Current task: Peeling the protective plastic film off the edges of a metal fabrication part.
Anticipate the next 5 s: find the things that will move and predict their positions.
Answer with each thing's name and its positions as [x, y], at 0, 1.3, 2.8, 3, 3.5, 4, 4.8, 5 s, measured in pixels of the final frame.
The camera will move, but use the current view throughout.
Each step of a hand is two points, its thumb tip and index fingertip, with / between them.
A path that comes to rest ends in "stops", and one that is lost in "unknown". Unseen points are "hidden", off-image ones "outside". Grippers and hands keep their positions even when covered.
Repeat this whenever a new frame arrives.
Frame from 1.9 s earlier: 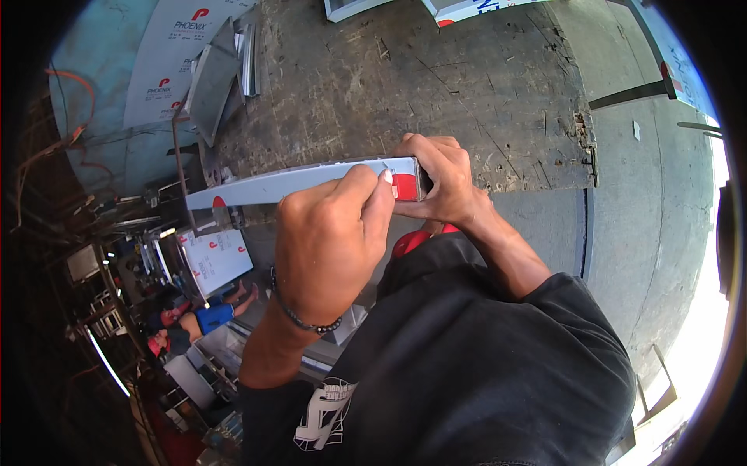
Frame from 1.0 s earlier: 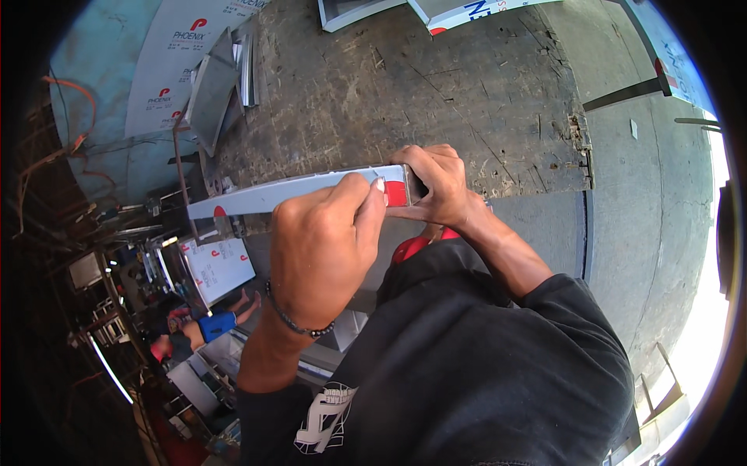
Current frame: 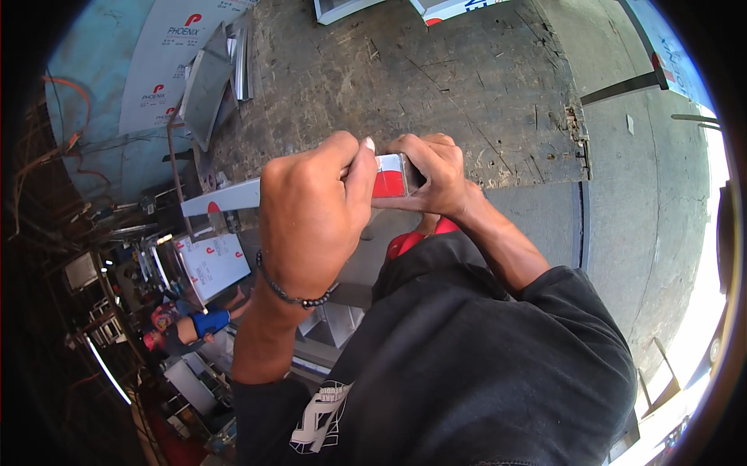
thin metal scraper tool: hidden [386, 200] [380, 183] [385, 204] [386, 190] [387, 209] [372, 198] [368, 196]
left hand: [371, 145]/[349, 169] [376, 189]/[359, 204] [370, 171]/[352, 191] [375, 194]/[358, 211] [376, 182]/[360, 202] [377, 198]/[360, 213] [373, 179]/[354, 197] [386, 175]/[367, 191]
right hand: [364, 200]/[388, 156] [371, 197]/[389, 158] [364, 197]/[392, 165] [367, 195]/[394, 163] [368, 196]/[396, 163] [371, 204]/[391, 167] [382, 201]/[397, 161] [379, 198]/[401, 164]

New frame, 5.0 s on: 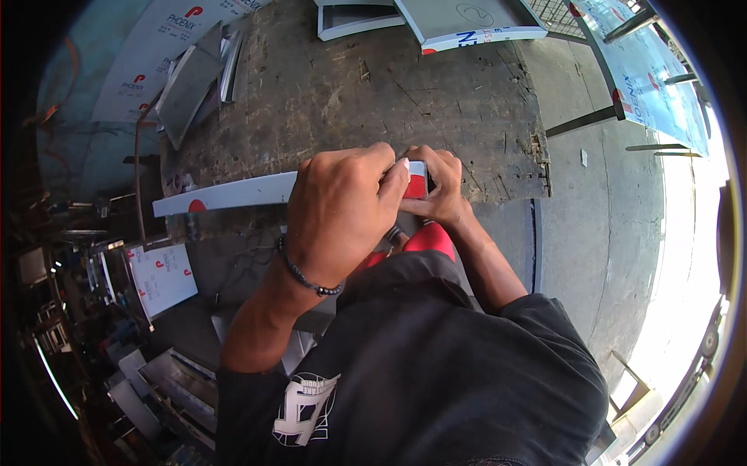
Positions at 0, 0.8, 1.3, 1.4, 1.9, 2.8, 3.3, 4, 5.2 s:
thin metal scraper tool: [381, 179] [369, 171] [371, 170] [371, 170] [373, 170] hidden hidden hidden hidden
left hand: [402, 160]/[380, 174] [384, 153]/[359, 169] [395, 147]/[374, 161] [395, 151]/[375, 163] [393, 151]/[366, 167] [380, 141]/[357, 160] [401, 148]/[374, 164] [399, 155]/[379, 165] [397, 171]/[376, 184]

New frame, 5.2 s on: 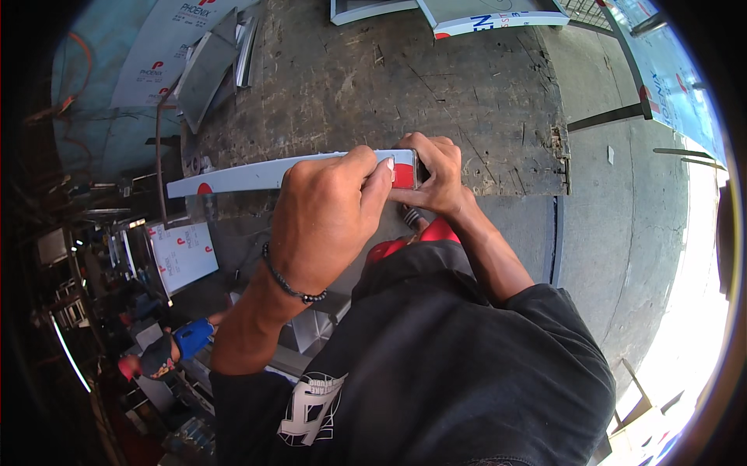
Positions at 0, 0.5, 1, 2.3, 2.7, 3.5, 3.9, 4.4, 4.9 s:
thin metal scraper tool: hidden [334, 168] [317, 186] [371, 183] [372, 180] stops
left hand: [389, 165]/[367, 177] [356, 149]/[336, 169] [329, 168]/[327, 168] [387, 164]/[373, 179] [389, 160]/[374, 177] [389, 155]/[375, 170] [389, 150]/[376, 169] stops
right hand: [375, 182]/[396, 151] [370, 186]/[398, 151] [390, 192]/[410, 143] [386, 195]/[385, 155] [386, 194]/[386, 153] [386, 195]/[385, 155] [386, 195]/[386, 154] [387, 198]/[389, 160] [388, 201]/[395, 167]

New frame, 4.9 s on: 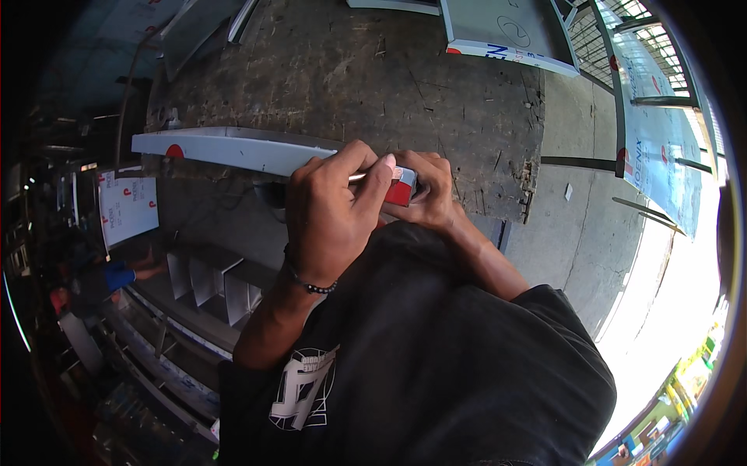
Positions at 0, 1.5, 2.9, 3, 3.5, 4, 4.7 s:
thin metal scraper tool: [365, 176] [360, 190] [354, 194] [356, 194] stops
left hand: [391, 155]/[371, 177] [384, 175]/[367, 186] [378, 176]/[363, 188] [383, 178]/[366, 189] [384, 177]/[368, 189] stops

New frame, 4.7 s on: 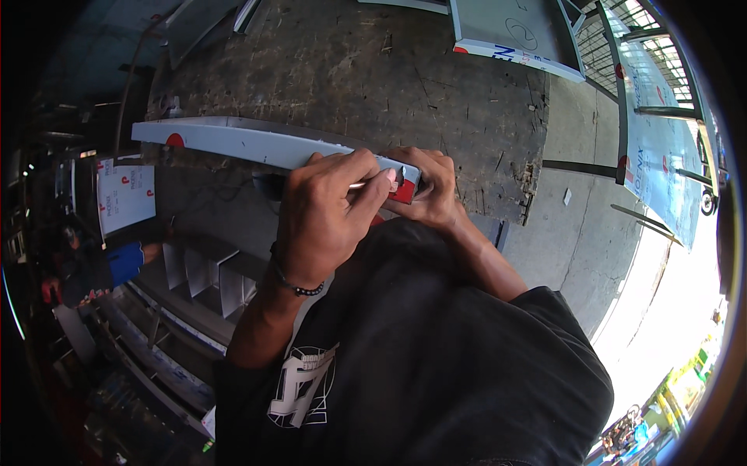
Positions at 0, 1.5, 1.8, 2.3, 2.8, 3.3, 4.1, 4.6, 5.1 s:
film-covered metal tray panel: [280, 149] [280, 147] [277, 146] [279, 144] [261, 148] [263, 141] stops
thin metal scraper tool: [364, 185] [356, 189] [366, 195] [375, 193] [352, 92] hidden hidden hidden [336, 62]
red and white plastic film scrap: hidden hidden hidden [416, 177] [413, 188] [417, 187] [413, 196] [419, 196] [422, 175]
left hand: [391, 166]/[374, 180] [386, 177]/[368, 187] [393, 178]/[374, 190] [400, 178]/[382, 186] [346, 85]/[331, 100] [350, 82]/[339, 96] [348, 85]/[336, 99] [350, 85]/[336, 99] [350, 80]/[336, 92]
right hand: [367, 192]/[380, 159] [367, 191]/[380, 158] [369, 191]/[381, 155] [371, 187]/[382, 154] [425, 204]/[418, 157] [432, 181]/[412, 167] [437, 197]/[421, 186] [425, 190]/[415, 179] [441, 177]/[423, 164]

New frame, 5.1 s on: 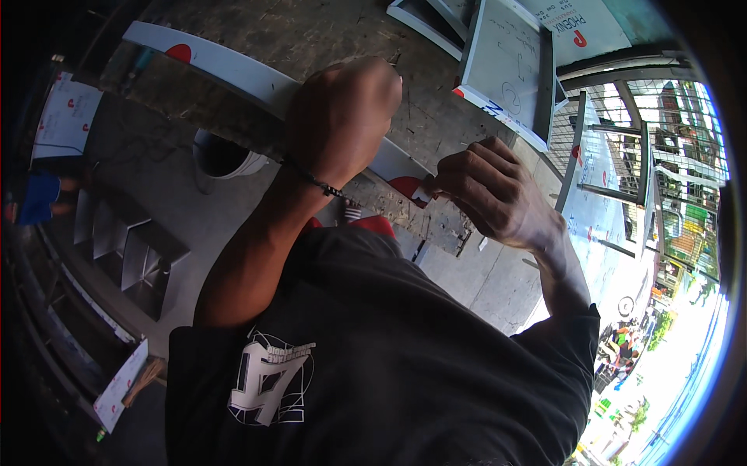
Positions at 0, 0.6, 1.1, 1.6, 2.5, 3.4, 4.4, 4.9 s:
film-covered metal tray panel: [284, 96] [286, 93] [290, 89] [285, 96] [295, 87] [291, 85] [296, 81] [300, 91]
thin metal scraper tool: [394, 59] hidden hidden hidden hidden hidden hidden [384, 93]
red and white plastic film scrap: [430, 186] [456, 173] [443, 155] [436, 174] hidden hidden hidden hidden
left hand: [398, 81]/[376, 85] [401, 81]/[377, 84] [403, 77]/[380, 83] [397, 82]/[375, 87] [405, 75]/[385, 79] [423, 82]/[415, 86] [439, 93]/[415, 91] [401, 88]/[381, 92]
right hand: [443, 193]/[438, 177] [446, 179]/[452, 172] [453, 151]/[455, 142] [433, 166]/[435, 163] [432, 192]/[439, 187] [251, 197]/[245, 187] [388, 220]/[389, 209] [442, 172]/[447, 151]

